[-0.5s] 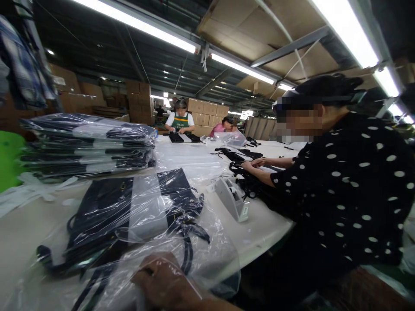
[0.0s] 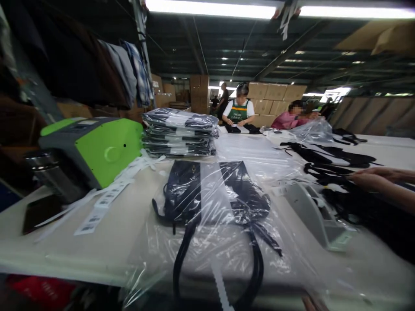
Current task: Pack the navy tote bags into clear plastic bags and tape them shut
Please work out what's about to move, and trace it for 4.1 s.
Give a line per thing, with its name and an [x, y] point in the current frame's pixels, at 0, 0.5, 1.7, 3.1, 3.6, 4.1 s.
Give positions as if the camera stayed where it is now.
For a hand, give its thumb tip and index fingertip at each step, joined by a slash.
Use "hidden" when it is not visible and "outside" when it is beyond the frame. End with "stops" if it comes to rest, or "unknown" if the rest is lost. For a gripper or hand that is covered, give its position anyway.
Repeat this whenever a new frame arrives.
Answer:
white barcode label strip: [89, 223] [89, 223] [89, 223] [101, 230] [217, 240] [218, 254]

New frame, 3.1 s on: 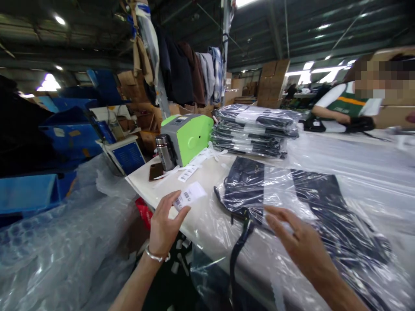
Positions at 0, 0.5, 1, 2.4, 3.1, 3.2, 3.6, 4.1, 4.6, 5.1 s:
white barcode label strip: [189, 196] [291, 256] [292, 272] [288, 280] [285, 276] [284, 277] [285, 278] [266, 261] [256, 255] [267, 279]
small barcode sticker: hidden hidden hidden hidden hidden hidden hidden hidden [285, 234] [274, 250]
left hand: [187, 206]/[182, 194] [273, 261]/[264, 236] [291, 284]/[285, 276] [287, 272]/[278, 252] [282, 271]/[276, 279] [280, 271]/[271, 281] [281, 274]/[279, 281] [260, 249]/[266, 252] [250, 241]/[259, 242] [274, 252]/[265, 259]
right hand: [268, 218]/[263, 210] [299, 245]/[292, 255] [308, 260]/[301, 273] [298, 292]/[289, 277] [291, 286]/[287, 279] [292, 285]/[288, 284] [286, 282]/[292, 291] [281, 270]/[281, 253] [289, 235]/[289, 244] [287, 265]/[276, 257]

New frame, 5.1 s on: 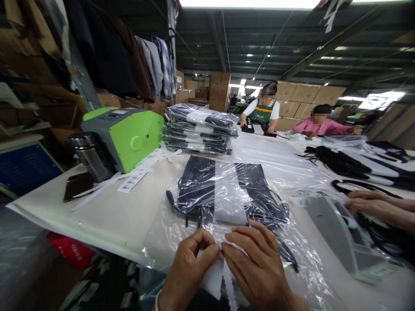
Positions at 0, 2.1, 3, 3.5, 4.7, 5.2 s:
small barcode sticker: [220, 242] [206, 164] [208, 163] [208, 166] stops
right hand: [231, 251]/[222, 248] [205, 163]/[210, 164] [208, 165]/[211, 164] [209, 168]/[211, 167] [213, 166]/[214, 168] [214, 167]/[215, 168]

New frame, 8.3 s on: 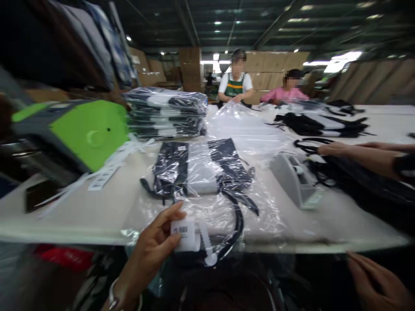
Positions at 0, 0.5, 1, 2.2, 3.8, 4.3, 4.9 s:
white barcode label strip: [185, 235] [157, 252] [101, 202] [147, 243] hidden hidden [47, 309]
left hand: [178, 231]/[177, 206] [152, 253]/[150, 212] [94, 206]/[91, 194] [150, 234]/[143, 240] unknown

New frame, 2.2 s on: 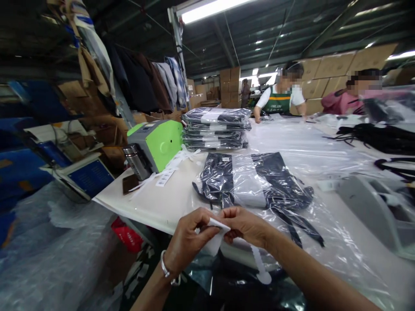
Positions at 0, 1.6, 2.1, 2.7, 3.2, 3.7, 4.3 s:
white barcode label strip: [215, 235] hidden hidden [146, 260] hidden hidden hidden
small white paper scrap: hidden hidden hidden [196, 227] [177, 247] [152, 239] [163, 228]
right hand: [216, 219]/[220, 224] outside outside/[101, 305] [200, 223]/[195, 221] [180, 252]/[177, 243] [192, 245]/[190, 237] [204, 224]/[206, 220]

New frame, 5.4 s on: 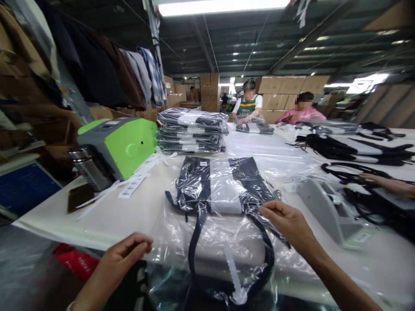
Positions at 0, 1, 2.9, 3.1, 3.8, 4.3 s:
navy tote bag: [224, 188] [222, 190] [238, 186] [234, 185] [233, 185] [233, 189]
clear plastic bag: [226, 219] [222, 214] [237, 211] [235, 215] [234, 216] [234, 220]
left hand: [152, 243]/[154, 243] [184, 188]/[178, 197] [195, 196]/[187, 190] [192, 206]/[186, 206] [180, 233]/[174, 232] [171, 247]/[165, 250]
right hand: [259, 207]/[258, 209] [227, 198]/[229, 188] [282, 232]/[260, 234] [321, 238]/[298, 238] [313, 267]/[308, 263] [346, 252]/[339, 248]

